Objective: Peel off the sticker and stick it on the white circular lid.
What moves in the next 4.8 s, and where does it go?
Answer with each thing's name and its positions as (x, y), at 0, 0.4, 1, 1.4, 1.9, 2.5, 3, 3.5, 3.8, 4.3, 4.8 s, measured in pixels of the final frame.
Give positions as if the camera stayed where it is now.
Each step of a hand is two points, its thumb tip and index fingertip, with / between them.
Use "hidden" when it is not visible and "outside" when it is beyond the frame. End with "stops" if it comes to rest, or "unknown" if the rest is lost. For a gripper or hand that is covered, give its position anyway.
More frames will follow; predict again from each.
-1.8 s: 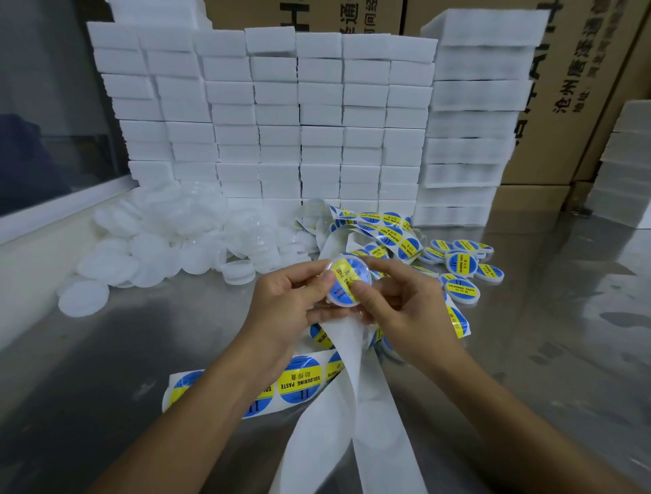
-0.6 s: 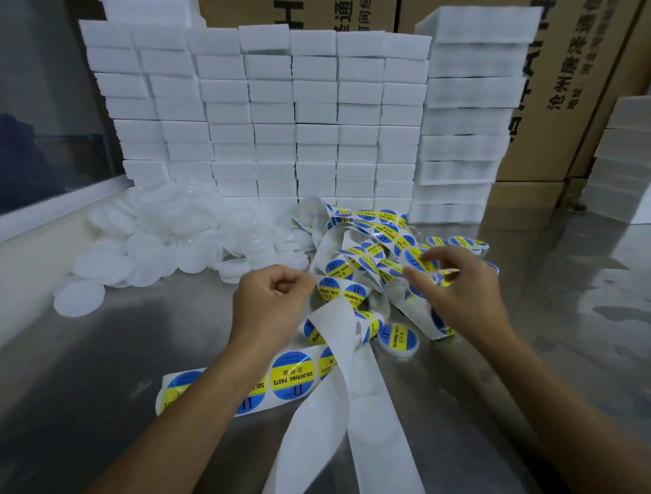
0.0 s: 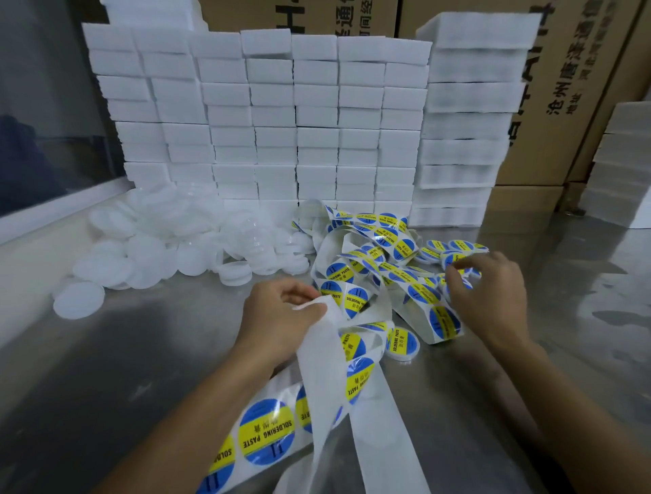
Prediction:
long backing strip of round stickers: (320, 321) (332, 305) (343, 308) (351, 307) (339, 308) (347, 309) (340, 334) stops
blue and yellow round sticker: hidden hidden hidden (344, 272) (341, 278) (357, 275) (391, 239) (359, 246) (363, 249) (371, 251) (384, 240)
white round lid: (235, 270) (235, 270) (235, 270) (235, 270) (235, 270) (235, 270) (236, 271) (237, 272) (245, 272) (306, 258) (316, 259)
left hand: (323, 303)/(320, 298) (333, 275)/(335, 279) (352, 294)/(313, 291) (350, 277)/(341, 291) (341, 290)/(345, 289) (347, 292)/(353, 307) (261, 269)/(256, 279) (226, 283)/(232, 280) (236, 268)/(241, 269) (290, 265)/(291, 251) (302, 264)/(302, 259)
right hand: (452, 270)/(453, 270) (347, 269)/(332, 285) (352, 299)/(348, 264) (362, 294)/(361, 268) (351, 289)/(351, 279) (368, 274)/(367, 285) (404, 247)/(402, 247) (378, 264)/(376, 251) (379, 261)/(378, 256) (386, 261)/(391, 234) (391, 252)/(395, 246)

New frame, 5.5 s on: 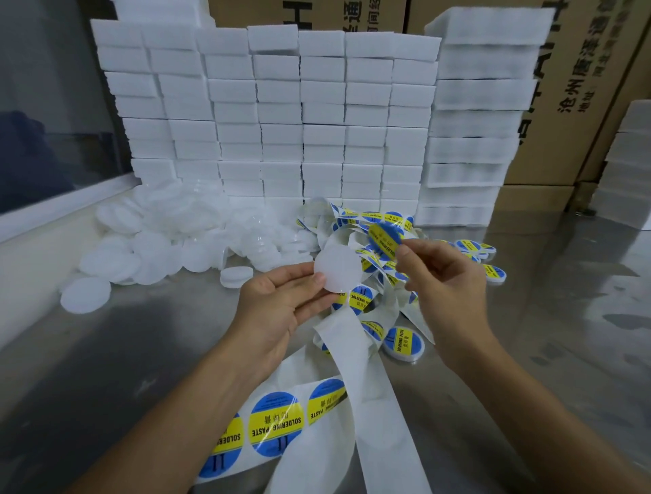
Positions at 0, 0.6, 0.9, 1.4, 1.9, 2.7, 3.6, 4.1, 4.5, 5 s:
long backing strip of round stickers: (342, 334) (342, 334) (342, 334) (342, 334) (342, 334) (342, 334) (342, 334) (342, 334) (329, 329) (332, 306)
blue and yellow round sticker: (386, 240) (352, 269) (350, 272) (357, 278) (353, 272) (375, 302) (356, 286) (404, 271) (421, 274) (445, 277)
white round lid: (338, 269) (344, 272) (347, 274) (354, 278) (351, 272) (373, 302) (354, 286) (403, 272) (471, 295) (470, 290)
left hand: (322, 279)/(319, 270) (330, 280)/(327, 270) (332, 280)/(329, 271) (343, 292)/(344, 278) (344, 288)/(346, 261) (364, 310)/(374, 283) (339, 277)/(340, 284) (356, 300)/(339, 290) (346, 313)/(328, 306) (338, 300)/(338, 285)
right hand: (398, 249)/(397, 245) (371, 270)/(370, 267) (369, 273)/(368, 269) (366, 276)/(369, 279) (361, 271)/(365, 256) (369, 269)/(400, 294) (341, 305)/(349, 264) (388, 275)/(394, 270) (451, 290)/(457, 299) (415, 259)/(412, 256)

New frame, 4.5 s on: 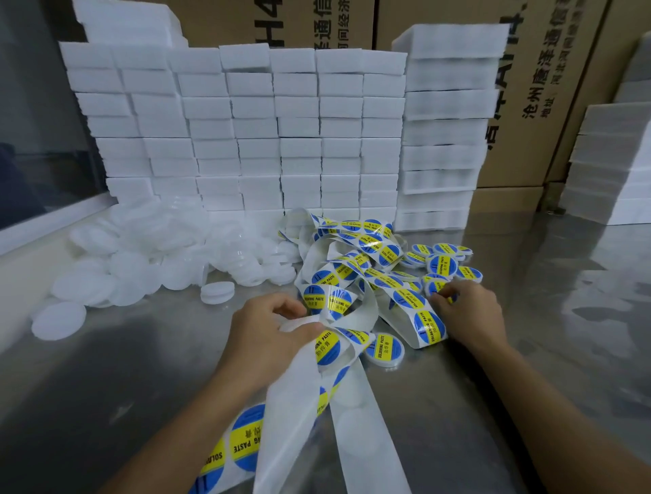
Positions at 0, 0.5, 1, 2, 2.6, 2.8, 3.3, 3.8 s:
long backing strip of round stickers: (303, 341) (303, 319) (323, 308) (333, 300) (321, 308) (319, 313) (323, 301) (319, 357)
blue and yellow round sticker: (394, 280) (416, 282) (440, 285) (440, 285) (440, 285) (440, 285) hidden hidden
white round lid: (448, 297) (444, 293) (440, 286) (440, 286) (440, 286) (440, 286) hidden hidden
blue and yellow round sticker: hidden hidden hidden (337, 266) (329, 272) (331, 274) (356, 266) (358, 261)
left hand: (325, 323)/(307, 317) (316, 311)/(314, 296) (340, 335)/(343, 274) (333, 313)/(319, 284) (314, 291)/(324, 287) (316, 294)/(326, 291) (313, 300)/(320, 301) (219, 256)/(226, 258)
right hand: (429, 293)/(435, 302) (390, 266)/(386, 263) (341, 283)/(335, 260) (347, 294)/(342, 247) (333, 293)/(334, 268) (333, 290)/(333, 284) (373, 266)/(370, 278) (374, 255)/(376, 247)

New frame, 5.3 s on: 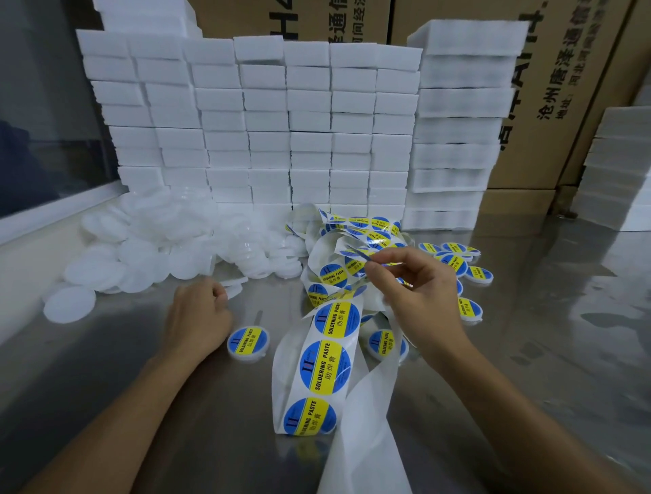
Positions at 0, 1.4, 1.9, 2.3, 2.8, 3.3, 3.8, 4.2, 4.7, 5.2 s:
long backing strip of round stickers: (331, 346) (331, 346) (331, 346) (331, 346) (331, 346) (331, 346) (331, 346) (331, 346) (331, 346) (343, 340)
blue and yellow round sticker: (358, 255) (338, 261) (331, 270) (333, 273) (341, 271) (337, 267) (350, 300) (333, 289) (337, 285) (409, 269)
white round lid: (230, 288) (324, 269) (327, 271) (331, 273) (338, 271) (336, 268) (350, 301) (332, 290) (337, 286) (409, 270)
left hand: (214, 298)/(221, 300) (310, 280)/(305, 274) (313, 281)/(310, 274) (317, 284)/(310, 272) (330, 287)/(322, 273) (334, 283)/(342, 257) (340, 301)/(352, 278) (313, 277)/(327, 278) (320, 272)/(328, 274) (365, 320)/(347, 293)
right hand: (367, 264)/(369, 262) (355, 266)/(353, 268) (350, 272)/(348, 271) (351, 274)/(350, 274) (352, 266)/(366, 259) (336, 274)/(350, 271) (353, 262)/(369, 289) (334, 295)/(336, 267) (333, 290)/(340, 253) (390, 262)/(398, 258)

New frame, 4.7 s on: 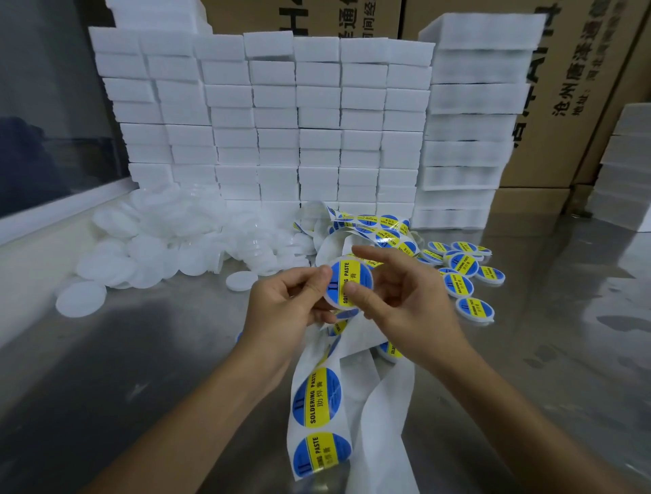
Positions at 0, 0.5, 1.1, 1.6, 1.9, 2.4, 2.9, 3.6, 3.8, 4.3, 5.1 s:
long backing strip of round stickers: (346, 356) (354, 339) (347, 339) (349, 333) (374, 317) (354, 311) (324, 305) (338, 315) (333, 316) (338, 313) (298, 347)
blue and yellow round sticker: (349, 283) (421, 268) (445, 284) (467, 299) (467, 299) (467, 299) (467, 299) (467, 299) (467, 299) (467, 299) hidden
white round lid: (348, 284) (422, 269) (468, 296) (471, 300) stops
blue and yellow round sticker: hidden hidden hidden hidden hidden hidden hidden hidden hidden (349, 270) (369, 247)
left hand: (329, 270)/(337, 273) (374, 319)/(356, 292) (339, 335)/(339, 315) (311, 328)/(319, 318) (379, 340)/(377, 297) (375, 325)/(375, 323) (327, 274)/(330, 257) (337, 296)/(355, 283) (336, 289)/(352, 281) (331, 300)/(354, 283) (247, 300)/(250, 274)
right hand: (343, 288)/(350, 251) (401, 261)/(408, 257) (448, 284)/(454, 293) (390, 300)/(386, 301) (401, 259)/(408, 262) (358, 269)/(370, 266) (343, 285)/(341, 263) (352, 282)/(355, 281) (350, 286)/(351, 277) (363, 278)/(362, 280) (384, 258)/(384, 255)

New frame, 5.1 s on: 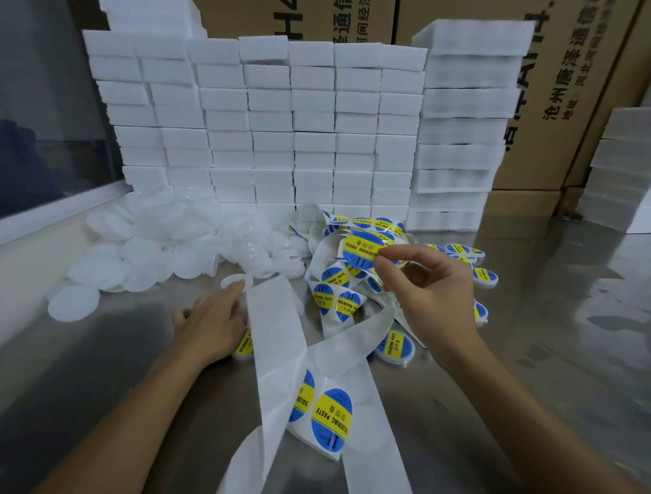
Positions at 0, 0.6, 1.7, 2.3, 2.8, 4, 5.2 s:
blue and yellow round sticker: (363, 250) (359, 263) (373, 243) (363, 247) (344, 265) (346, 274) (355, 287)
white round lid: (236, 283) (226, 302) (329, 273) (332, 271) (332, 272) (341, 275) (352, 288)
left hand: (242, 303)/(245, 277) (228, 304)/(226, 306) (313, 276)/(328, 257) (316, 282)/(315, 269) (318, 282)/(316, 269) (331, 284)/(324, 269) (352, 304)/(354, 270)
right hand: (377, 260)/(378, 257) (371, 269)/(371, 257) (370, 258)/(377, 243) (375, 257)/(378, 252) (361, 269)/(360, 266) (357, 274)/(361, 272) (358, 268)/(368, 291)

